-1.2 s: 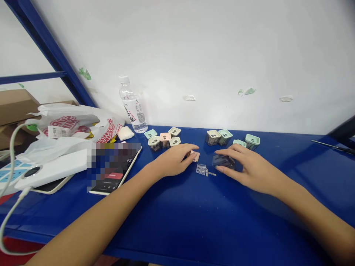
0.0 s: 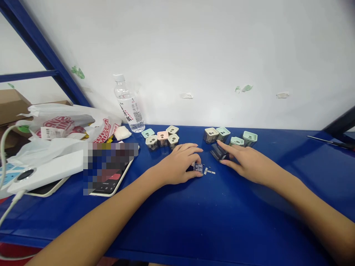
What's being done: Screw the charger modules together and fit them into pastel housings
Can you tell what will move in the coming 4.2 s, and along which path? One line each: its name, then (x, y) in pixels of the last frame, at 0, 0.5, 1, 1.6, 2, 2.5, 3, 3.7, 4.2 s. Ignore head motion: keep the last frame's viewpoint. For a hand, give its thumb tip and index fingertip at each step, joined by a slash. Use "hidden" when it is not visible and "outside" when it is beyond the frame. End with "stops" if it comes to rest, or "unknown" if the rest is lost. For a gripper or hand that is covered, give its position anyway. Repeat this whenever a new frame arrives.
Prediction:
pink plastic lid: hidden hidden hidden (192, 157) (197, 153) (200, 157) (201, 157) (199, 155) (200, 158)
clear plastic module: (199, 168) (211, 164) (221, 173) (212, 165) (209, 165) stops
small red-collared screwdriver: (233, 163) (232, 162) (231, 163) (230, 163) (230, 166) (228, 170) (231, 171) stops
left hand: (201, 176)/(200, 168) (214, 172)/(215, 159) (219, 178)/(222, 164) (196, 155)/(188, 160) (206, 152)/(195, 161) (211, 157)/(199, 168) (210, 157)/(201, 168) (210, 155)/(201, 166) (210, 157)/(203, 169)
right hand: (222, 158)/(214, 143) (214, 161)/(206, 160) (217, 173)/(218, 177) (210, 166)/(213, 172) (208, 168)/(211, 175) (205, 169)/(213, 182) (208, 166)/(212, 181) stops

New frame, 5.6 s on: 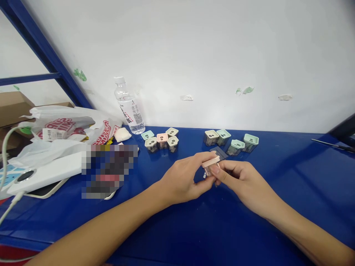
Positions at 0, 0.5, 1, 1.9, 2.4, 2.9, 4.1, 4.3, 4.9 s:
pink plastic lid: (211, 162) (196, 166) (189, 171) hidden hidden hidden (201, 174) (205, 175) (198, 176)
clear plastic module: (211, 169) (206, 169) (193, 170) (198, 176) hidden hidden (204, 174) (209, 174) (204, 172)
small red-collared screwdriver: hidden (229, 167) (243, 169) (229, 164) (229, 164) (229, 164) (230, 171) (230, 173) (232, 165)
left hand: (212, 176)/(219, 157) (218, 187)/(206, 163) (199, 179)/(198, 171) (207, 179)/(209, 174) (206, 178)/(208, 176) (206, 179)/(203, 180) (217, 193)/(212, 162) (217, 183)/(217, 165) (214, 177)/(215, 161)
right hand: (208, 166)/(214, 185) (212, 167)/(205, 170) (235, 144)/(229, 153) (230, 151)/(226, 157) (230, 150)/(225, 157) (231, 150)/(225, 156) (210, 172)/(219, 184) (208, 175)/(219, 187) (212, 164)/(215, 170)

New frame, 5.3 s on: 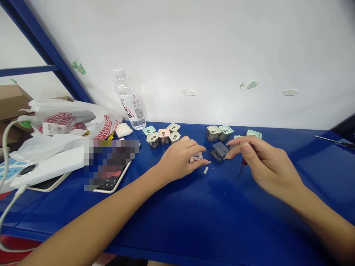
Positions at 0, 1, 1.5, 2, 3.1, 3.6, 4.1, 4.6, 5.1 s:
pink plastic lid: (192, 158) (193, 168) (191, 167) (192, 167) (190, 163) (190, 165) (191, 167) (201, 172) hidden
clear plastic module: (197, 156) (196, 166) (195, 165) (195, 165) (198, 161) (199, 162) (200, 164) (208, 170) (209, 177)
small red-collared screwdriver: (244, 163) (228, 159) (227, 160) (228, 159) (247, 195) (242, 166) (238, 164) (234, 169) (231, 171)
small metal blade: (206, 170) (205, 169) (204, 169) (203, 168) (212, 159) (221, 155) (215, 161) (213, 167) (209, 178)
left hand: (209, 163)/(205, 153) (204, 174)/(207, 167) (205, 176)/(208, 166) (204, 173)/(205, 170) (214, 161)/(215, 161) (215, 165)/(221, 156) (217, 171)/(220, 159) (222, 184)/(227, 150) (222, 187)/(231, 154)
right hand: (237, 144)/(227, 147) (231, 149)/(224, 154) (228, 150)/(222, 155) (231, 151)/(224, 154) (215, 156)/(218, 176) (219, 160)/(219, 176) (219, 160)/(223, 178) (215, 168)/(224, 183) (208, 170)/(223, 184)

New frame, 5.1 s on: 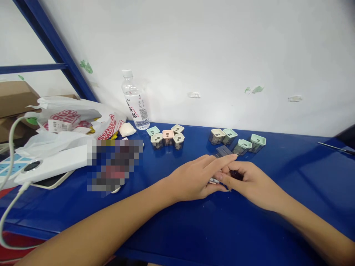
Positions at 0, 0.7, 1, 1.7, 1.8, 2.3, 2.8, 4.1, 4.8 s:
clear plastic module: (214, 180) (197, 159) (198, 161) (199, 165) (199, 165) (198, 164) (190, 161) (193, 163) (193, 158)
small red-collared screwdriver: (237, 175) (246, 161) (235, 158) (238, 156) (239, 155) (241, 153) (231, 157) (238, 154) (238, 150)
small metal blade: (215, 181) (198, 159) (199, 161) hidden hidden hidden hidden hidden hidden
left hand: (228, 191)/(238, 157) (209, 161)/(209, 160) (207, 163)/(208, 161) (209, 170)/(207, 164) (210, 170)/(208, 164) (208, 168)/(209, 164) (193, 166)/(202, 160) (203, 169)/(205, 164) (204, 159)/(205, 160)
right hand: (214, 173)/(229, 188) (244, 147)/(235, 146) (240, 149)/(234, 153) (244, 149)/(237, 149) (247, 147)/(240, 149) (252, 145)/(243, 145) (235, 150)/(226, 150) (248, 146)/(239, 142) (246, 146)/(239, 139)

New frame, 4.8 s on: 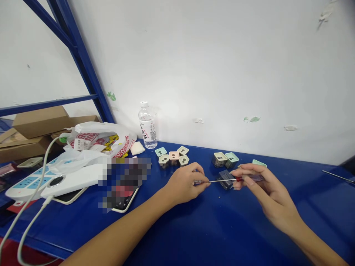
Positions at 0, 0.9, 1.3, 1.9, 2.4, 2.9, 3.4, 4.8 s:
pink plastic lid: (194, 183) (201, 191) hidden hidden hidden hidden hidden (204, 197)
clear plastic module: (198, 182) (205, 189) (206, 193) (208, 195) stops
small red-collared screwdriver: (239, 179) (237, 183) (234, 191) (230, 189) (230, 191) (231, 190) (228, 187) (236, 189)
left hand: (209, 184)/(209, 185) (213, 200)/(217, 167) (213, 204)/(221, 172) (218, 209)/(220, 172) (219, 209)/(221, 173) (219, 210)/(219, 172) (219, 210)/(220, 173) (219, 209)/(222, 190)
right hand: (245, 176)/(240, 169) (247, 185)/(245, 173) (236, 194)/(233, 188) (236, 191)/(230, 166) (234, 190)/(230, 169) (235, 188)/(232, 171) (239, 185)/(235, 163) (242, 187)/(230, 176)

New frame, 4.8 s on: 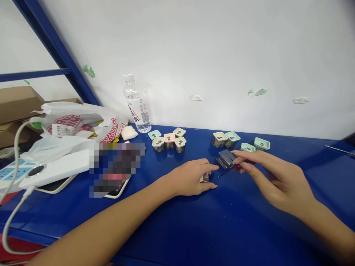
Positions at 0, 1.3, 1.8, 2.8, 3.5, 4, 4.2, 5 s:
small red-collared screwdriver: (237, 167) (245, 166) (242, 169) (234, 175) stops
left hand: (217, 189)/(220, 170) (218, 178)/(221, 178) (216, 187)/(221, 165) stops
right hand: (245, 165)/(232, 154) (250, 163)/(244, 150) (250, 166)/(244, 152) (241, 172)/(231, 160) (237, 173)/(229, 154) (237, 175)/(226, 156) (239, 175)/(228, 160) (238, 176)/(227, 167)

